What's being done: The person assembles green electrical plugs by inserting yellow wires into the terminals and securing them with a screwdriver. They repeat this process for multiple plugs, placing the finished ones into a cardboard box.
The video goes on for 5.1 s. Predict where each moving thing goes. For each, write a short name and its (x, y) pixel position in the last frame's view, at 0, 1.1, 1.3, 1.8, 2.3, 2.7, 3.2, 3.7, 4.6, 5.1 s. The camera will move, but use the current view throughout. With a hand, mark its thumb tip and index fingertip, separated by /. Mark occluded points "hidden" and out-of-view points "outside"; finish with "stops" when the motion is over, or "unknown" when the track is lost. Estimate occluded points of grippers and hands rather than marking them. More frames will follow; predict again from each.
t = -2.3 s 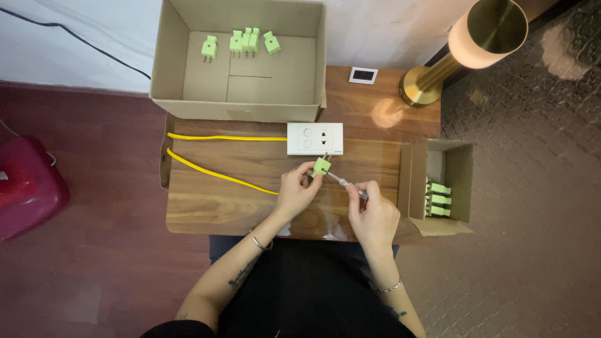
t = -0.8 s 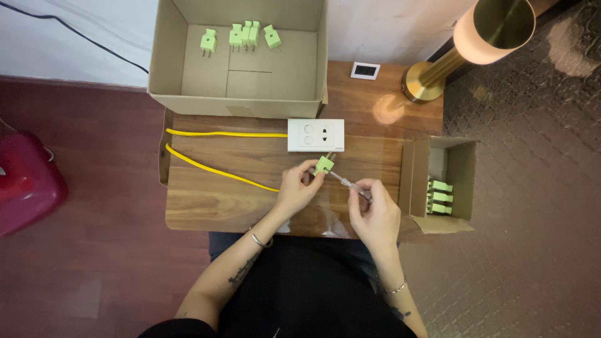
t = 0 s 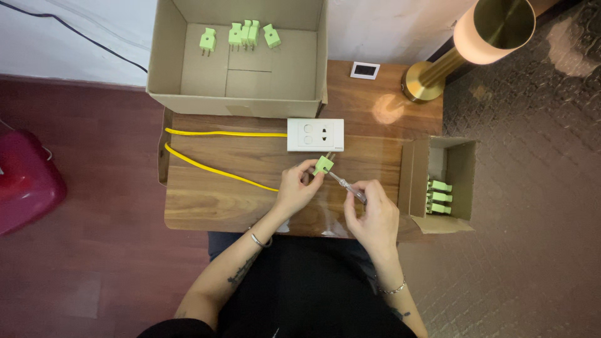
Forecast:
green electrical plug: (324, 165) (325, 166) (325, 167) (326, 166) (325, 167) (324, 167) (324, 166) (325, 166) (333, 149) (332, 128)
clear-handled screwdriver: (348, 187) (348, 185) (349, 184) (342, 183) (356, 182) (375, 159) (371, 148) (370, 148) (360, 128) (360, 128)
yellow cable: (225, 174) (226, 174) (226, 173) (226, 173) (225, 173) (225, 174) (225, 173) (225, 173) (249, 158) (247, 133)
left hand: (320, 175)/(321, 165) (321, 177)/(323, 166) (320, 177)/(322, 167) (322, 177)/(324, 168) (321, 177)/(322, 167) (320, 177)/(320, 167) (321, 176)/(321, 167) (322, 177)/(321, 167) (315, 182)/(323, 180) (308, 150)/(297, 137)
right hand: (351, 196)/(353, 191) (346, 185)/(358, 193) (351, 184)/(361, 185) (347, 187)/(352, 186) (360, 182)/(364, 182) (371, 169)/(380, 170) (366, 162)/(374, 163) (365, 164)/(372, 159) (336, 152)/(330, 141) (329, 130)/(330, 122)

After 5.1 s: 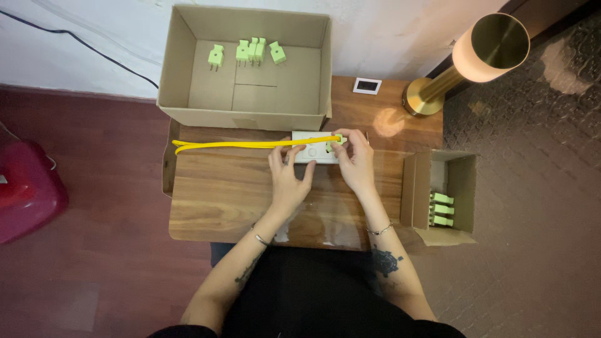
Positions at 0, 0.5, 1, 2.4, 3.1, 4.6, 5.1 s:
left hand: (313, 162)/(303, 149) (315, 157)/(305, 140) (316, 155)/(307, 140) (314, 158)/(312, 143) (318, 155)/(311, 146) (306, 149)/(304, 141) (307, 149)/(304, 141)
right hand: (334, 142)/(334, 135) (327, 146)/(331, 139) (323, 147)/(329, 141) stops

